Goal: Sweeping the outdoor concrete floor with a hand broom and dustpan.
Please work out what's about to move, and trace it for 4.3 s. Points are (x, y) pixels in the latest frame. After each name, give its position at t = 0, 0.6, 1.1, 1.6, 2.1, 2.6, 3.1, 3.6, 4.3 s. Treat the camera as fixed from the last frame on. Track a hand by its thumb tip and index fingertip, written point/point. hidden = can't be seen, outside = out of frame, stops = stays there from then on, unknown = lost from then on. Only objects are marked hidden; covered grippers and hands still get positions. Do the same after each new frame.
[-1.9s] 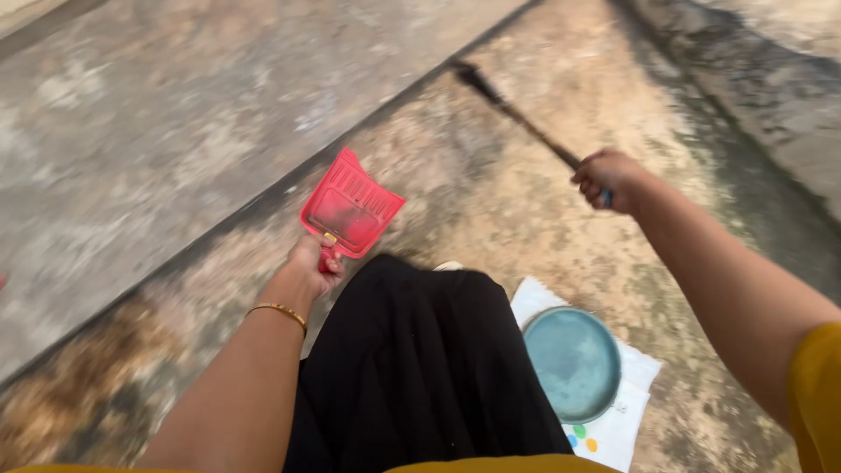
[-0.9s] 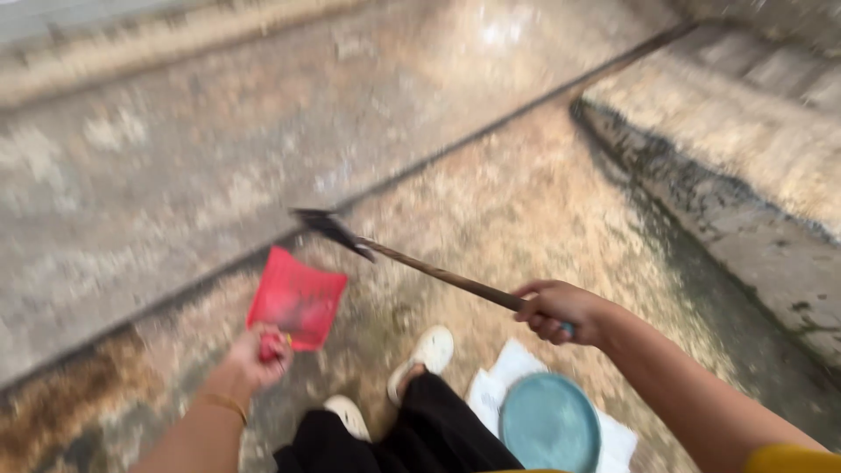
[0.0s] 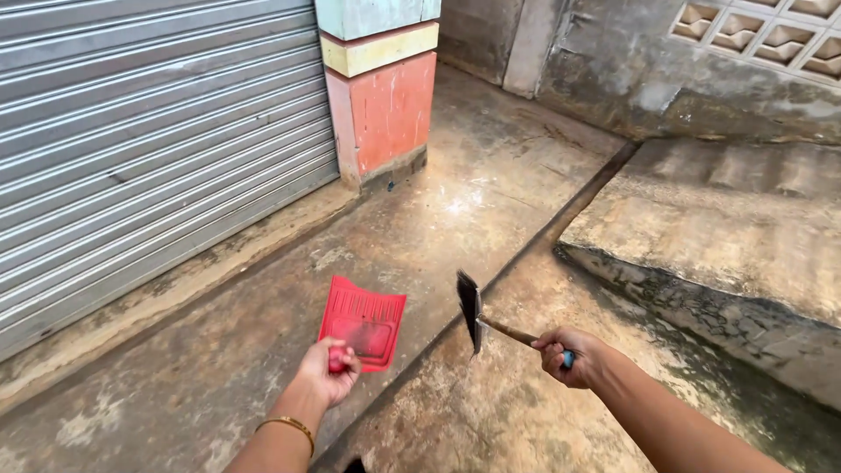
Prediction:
red plastic dustpan: (361, 326) (365, 220) (398, 166) (426, 163) (424, 164) (417, 156) (397, 157) (394, 160) (387, 165)
black-bristled broom with wooden handle: (506, 330) (474, 217) (528, 156) (548, 146) (465, 148) (484, 117) (476, 139) (471, 105) (446, 114)
left hand: (342, 341)/(342, 348) (346, 222)/(345, 227) (385, 176)/(384, 177) (414, 169)/(410, 168) (420, 153)/(419, 149) (405, 156)/(402, 155) (384, 155)/(382, 153) (376, 158)/(378, 155) (375, 168)/(374, 167)
right hand: (535, 342)/(552, 341) (491, 231)/(497, 233) (541, 165)/(539, 165) (562, 157)/(559, 156) (482, 167)/(483, 168) (519, 125)/(521, 128) (487, 146)/(493, 147) (487, 118)/(490, 123) (485, 121)/(486, 127)

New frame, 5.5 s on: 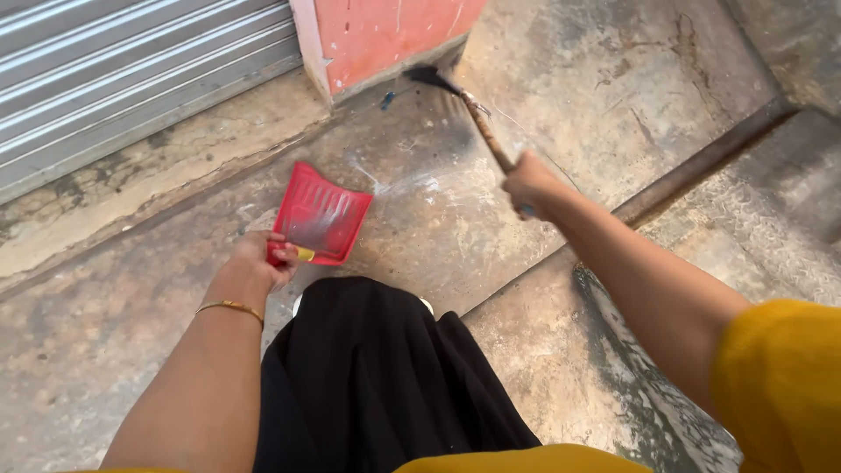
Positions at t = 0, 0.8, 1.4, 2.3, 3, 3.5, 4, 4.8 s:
red plastic dustpan: (321, 217) (283, 266) (290, 380) (421, 442) (513, 427) (532, 466) outside outside
black-bristled broom with wooden handle: (482, 127) (371, 232) (376, 287) (512, 285) (615, 273) (606, 408) (643, 337) (618, 355)
left hand: (281, 238)/(278, 240) (247, 290)/(243, 295) (279, 414)/(279, 425) (411, 468)/outside (510, 465)/(509, 465) outside outside outside
right hand: (503, 184)/(514, 175) (466, 294)/(460, 278) (463, 294)/(459, 279) (563, 317)/(576, 312) (672, 311)/(670, 305) (674, 457)/(669, 437) (653, 364)/(649, 364) (660, 388)/(656, 371)

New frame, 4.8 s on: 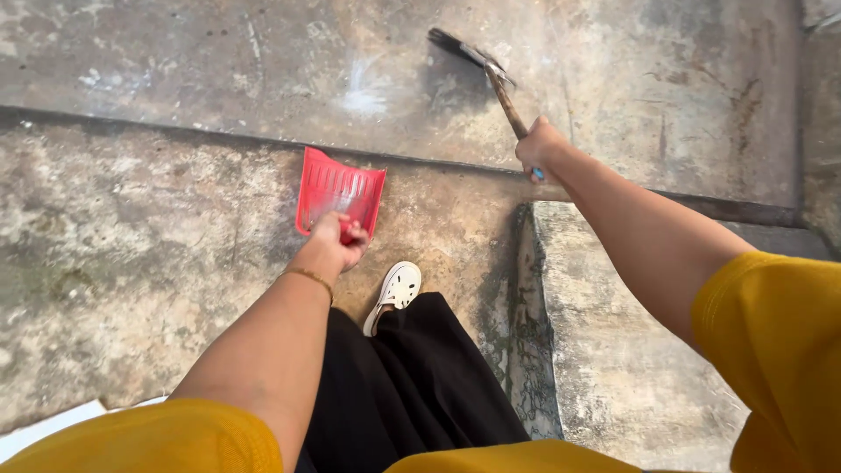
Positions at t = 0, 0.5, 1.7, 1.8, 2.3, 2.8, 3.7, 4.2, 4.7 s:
red plastic dustpan: (340, 194) (346, 191) (281, 186) (269, 186) (232, 187) (169, 178) (150, 181) (303, 120) (532, 56)
black-bristled broom with wooden handle: (501, 93) (450, 225) (430, 61) (443, 33) (310, 208) outside (265, 130) (490, 139) (666, 131)
left hand: (349, 219)/(347, 222) (361, 184)/(359, 186) (271, 199)/(263, 201) (257, 200)/(250, 201) (214, 199)/(206, 203) (149, 189)/(139, 192) (147, 223)/(141, 228) (266, 150)/(265, 157) (494, 63)/(490, 73)
right hand: (519, 158)/(526, 154) (542, 320)/(531, 302) (489, 130)/(496, 115) (470, 91)/(481, 89) (403, 278)/(395, 259) (343, 40)/(349, 37) (363, 186)/(388, 183) (538, 183)/(546, 196) (715, 161)/(721, 182)

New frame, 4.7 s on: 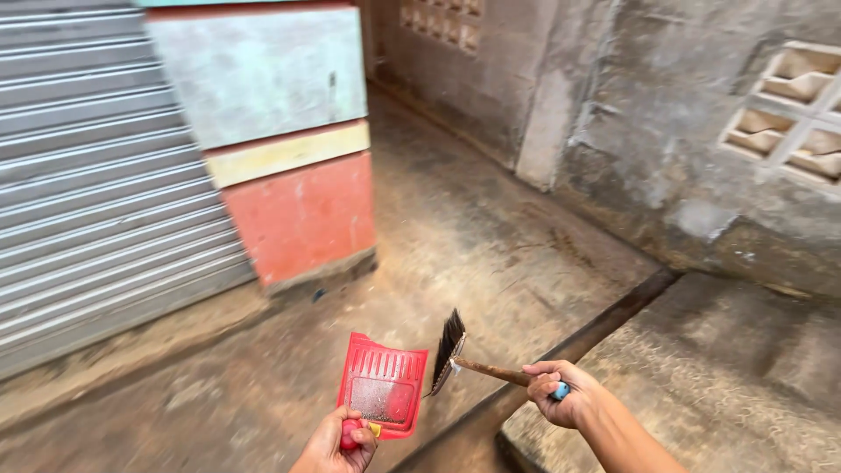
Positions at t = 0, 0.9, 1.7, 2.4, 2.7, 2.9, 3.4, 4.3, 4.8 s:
red plastic dustpan: (381, 388) (454, 222) (461, 176) (495, 151) (508, 159) (516, 162) (533, 182) (540, 201) (536, 199)
black-bristled broom with wooden handle: (489, 371) (517, 251) (548, 204) (575, 193) (584, 195) (592, 185) (628, 182) (597, 181) (602, 171)
left hand: (360, 412)/(362, 421) (434, 228)/(432, 233) (452, 183)/(451, 186) (484, 157)/(483, 159) (495, 163)/(492, 166) (505, 168)/(503, 168) (527, 188)/(525, 189) (541, 207)/(541, 207) (531, 203)/(530, 202)
right hand: (529, 365)/(546, 373) (543, 257)/(553, 266) (565, 203)/(573, 209) (586, 195)/(591, 197) (587, 202)/(590, 199) (592, 195)/(589, 193) (639, 194)/(639, 196) (589, 188)/(596, 192) (607, 184)/(612, 185)

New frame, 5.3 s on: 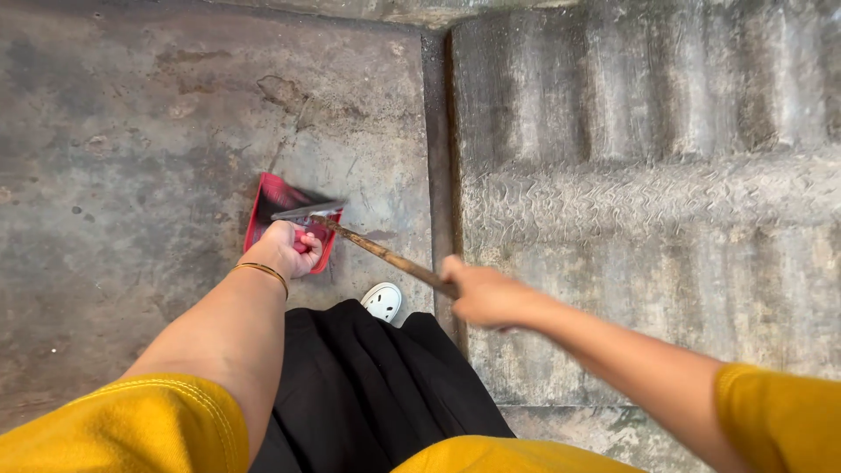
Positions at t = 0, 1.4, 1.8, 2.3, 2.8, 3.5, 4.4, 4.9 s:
red plastic dustpan: (292, 225) (226, 310) (78, 418) outside outside outside outside outside
black-bristled broom with wooden handle: (372, 248) (315, 272) (222, 247) outside outside outside outside outside
left hand: (302, 231)/(302, 234) (224, 335)/(223, 338) (94, 449)/(95, 455) outside outside outside outside outside
right hand: (463, 306)/(447, 286) (422, 294)/(419, 277) (273, 252)/(289, 244) (39, 251)/(37, 254) outside outside outside outside

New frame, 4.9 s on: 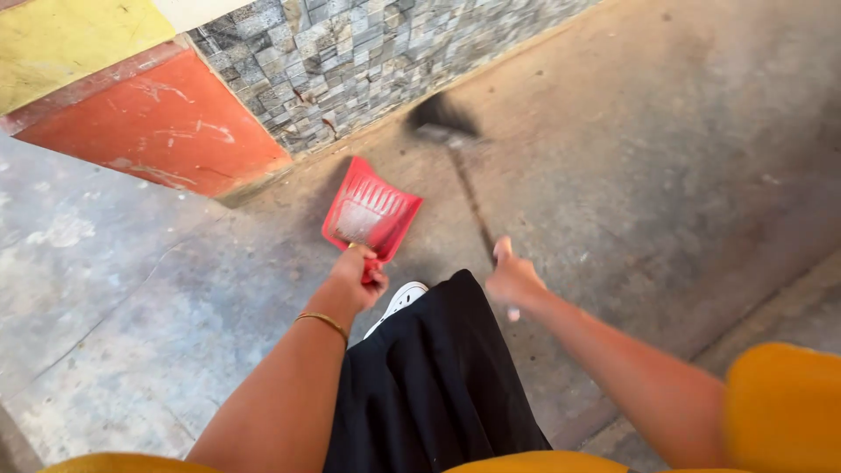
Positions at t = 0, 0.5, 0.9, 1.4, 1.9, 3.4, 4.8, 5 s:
red plastic dustpan: (371, 212) (283, 295) (239, 365) (267, 395) (273, 428) (278, 410) (246, 462) outside
black-bristled broom with wooden handle: (468, 193) (465, 199) (365, 331) (381, 340) (328, 363) outside (420, 467) (475, 430)
left hand: (374, 251)/(371, 257) (285, 334)/(279, 342) (251, 398)/(245, 405) (270, 431)/(268, 437) (278, 460)/(276, 465) (286, 408)/(285, 411) outside outside
right hand: (506, 282)/(501, 256) (470, 246)/(475, 239) (427, 413)/(428, 376) (471, 408)/(461, 368) (416, 399)/(400, 370) outside outside outside

